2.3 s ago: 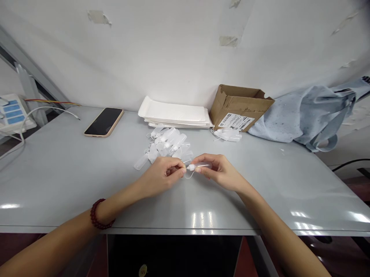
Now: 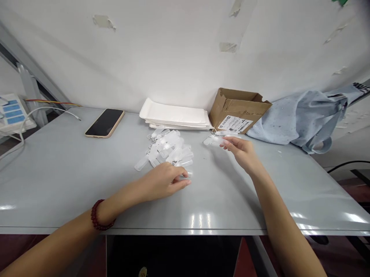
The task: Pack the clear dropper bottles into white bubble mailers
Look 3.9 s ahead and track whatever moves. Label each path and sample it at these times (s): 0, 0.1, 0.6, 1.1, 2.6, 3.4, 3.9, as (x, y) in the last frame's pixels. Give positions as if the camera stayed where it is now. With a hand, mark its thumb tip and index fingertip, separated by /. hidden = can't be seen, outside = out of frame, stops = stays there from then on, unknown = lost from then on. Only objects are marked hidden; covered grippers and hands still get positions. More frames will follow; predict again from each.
clear dropper bottle with white cap: (219, 143) (216, 145) (206, 156) (205, 159) (204, 166) (204, 169) (201, 171)
left hand: (189, 181)/(187, 181) (189, 178)/(191, 173) (189, 168)/(186, 179) (187, 168)/(188, 180) (187, 176)/(176, 189) stops
right hand: (224, 141)/(219, 140) (220, 143)/(214, 144) (210, 155)/(203, 155) (210, 157)/(204, 159) (205, 164)/(200, 166) (201, 170)/(198, 172) (198, 172)/(195, 174)

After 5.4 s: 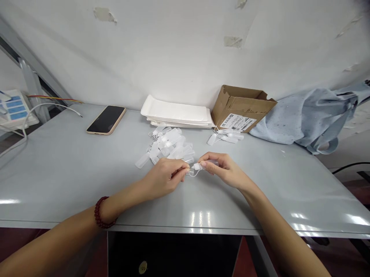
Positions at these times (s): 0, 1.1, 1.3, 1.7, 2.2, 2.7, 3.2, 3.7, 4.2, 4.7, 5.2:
clear dropper bottle with white cap: (204, 165) (206, 159) (205, 161) (202, 164) (193, 143) (178, 140) (173, 134) hidden hidden hidden hidden
clear dropper bottle with white cap: (213, 139) (213, 139) (213, 139) (213, 139) (213, 139) (212, 140) (218, 139) (215, 153) (207, 166) stops
left hand: (187, 170)/(189, 176) (187, 165)/(188, 158) (186, 163)/(188, 164) (184, 165)/(186, 168) (174, 148)/(175, 150) (170, 145)/(168, 147) (169, 144)/(168, 137) (177, 151)/(179, 146) (186, 162)/(189, 165) (186, 162)/(186, 172) (186, 161)/(186, 173)
right hand: (200, 162)/(199, 169) (204, 162)/(200, 158) (202, 164)/(198, 158) (198, 166)/(195, 163) (208, 150)/(204, 148) (214, 142)/(211, 136) (217, 141)/(213, 140) (213, 148)/(212, 145) (204, 162)/(203, 159) stops

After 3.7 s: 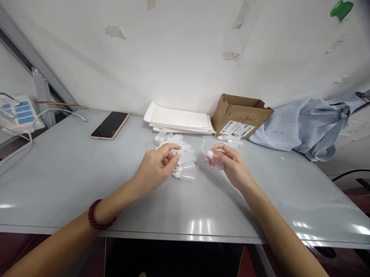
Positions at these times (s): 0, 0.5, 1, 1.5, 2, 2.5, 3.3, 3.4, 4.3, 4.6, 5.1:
clear dropper bottle with white cap: (216, 158) (208, 172) (207, 172) (207, 172) (206, 173) (204, 173) (205, 172) (204, 170) (201, 167) stops
left hand: (179, 156)/(180, 151) (188, 168)/(190, 171) (188, 167)/(188, 178) (188, 167)/(188, 178) (188, 167)/(187, 178) (189, 169)/(186, 179) (189, 167)/(188, 174) (189, 166)/(187, 173) (185, 162)/(183, 170) stops
right hand: (213, 154)/(213, 151) (205, 167)/(203, 165) (203, 167)/(203, 166) (202, 168)/(203, 166) (202, 168)/(202, 168) (201, 170)/(203, 170) (202, 168)/(204, 168) (201, 168)/(202, 166) (201, 166)/(191, 166) (200, 168)/(190, 166) (199, 169)/(189, 166)

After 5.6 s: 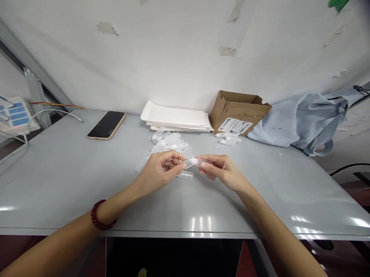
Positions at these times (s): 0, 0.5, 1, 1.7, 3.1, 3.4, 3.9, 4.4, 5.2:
clear dropper bottle with white cap: (201, 162) (199, 165) (199, 167) (179, 140) stops
clear dropper bottle with white cap: (228, 142) (228, 142) (228, 142) (228, 143) (210, 156) (205, 160) (206, 163) stops
left hand: (186, 166)/(186, 163) (183, 164)/(182, 170) (184, 169)/(183, 175) (166, 146)/(166, 149) (185, 158)/(185, 161) (187, 166)/(185, 175) (177, 157)/(178, 165) (180, 160)/(181, 166) (183, 163)/(183, 171)
right hand: (201, 163)/(190, 160) (197, 167)/(189, 166) (195, 169)/(189, 169) (227, 145)/(224, 139) (211, 158)/(207, 156) (206, 163)/(202, 160) (208, 167)/(203, 163) stops

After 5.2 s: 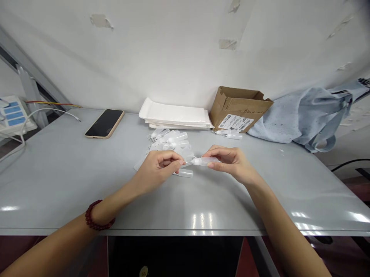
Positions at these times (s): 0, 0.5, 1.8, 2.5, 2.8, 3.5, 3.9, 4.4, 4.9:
right hand: (208, 166)/(203, 161) (208, 165)/(203, 160) (205, 166)/(200, 160) (208, 160)/(204, 154) (205, 160)/(200, 155) (201, 163)/(197, 158) (200, 163)/(196, 158) (201, 163)/(196, 159) (203, 160)/(199, 155)

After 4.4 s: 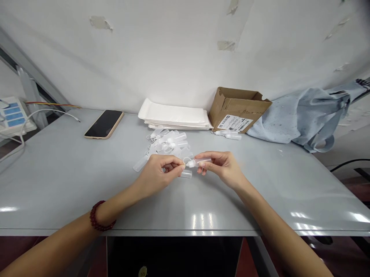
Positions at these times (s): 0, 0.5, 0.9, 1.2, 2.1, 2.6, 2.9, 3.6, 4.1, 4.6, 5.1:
clear dropper bottle with white cap: (200, 162) (201, 160) (200, 161) (199, 162) (193, 167) (193, 167) (193, 167) (193, 167) (193, 167) hidden hidden
clear dropper bottle with white cap: (234, 137) (234, 137) (234, 137) (234, 137) (234, 137) (234, 139) (232, 142) (209, 155) (202, 163) (200, 165) (200, 166)
left hand: (184, 167)/(184, 172) (184, 163)/(183, 171) (182, 164)/(181, 173) (182, 166)/(182, 174) (165, 155)/(167, 161) (166, 153)/(169, 159) (167, 155)/(169, 160) (178, 154)/(179, 149) (180, 155)/(183, 155) (182, 161)/(185, 167) (183, 160)/(186, 166)
right hand: (200, 163)/(195, 159) (202, 161)/(198, 156) (199, 161)/(195, 157) (198, 164)/(193, 159) (232, 144)/(230, 136) (237, 145)/(235, 139) (236, 146)/(230, 142) (211, 156)/(204, 152) (205, 165)/(197, 162) stops

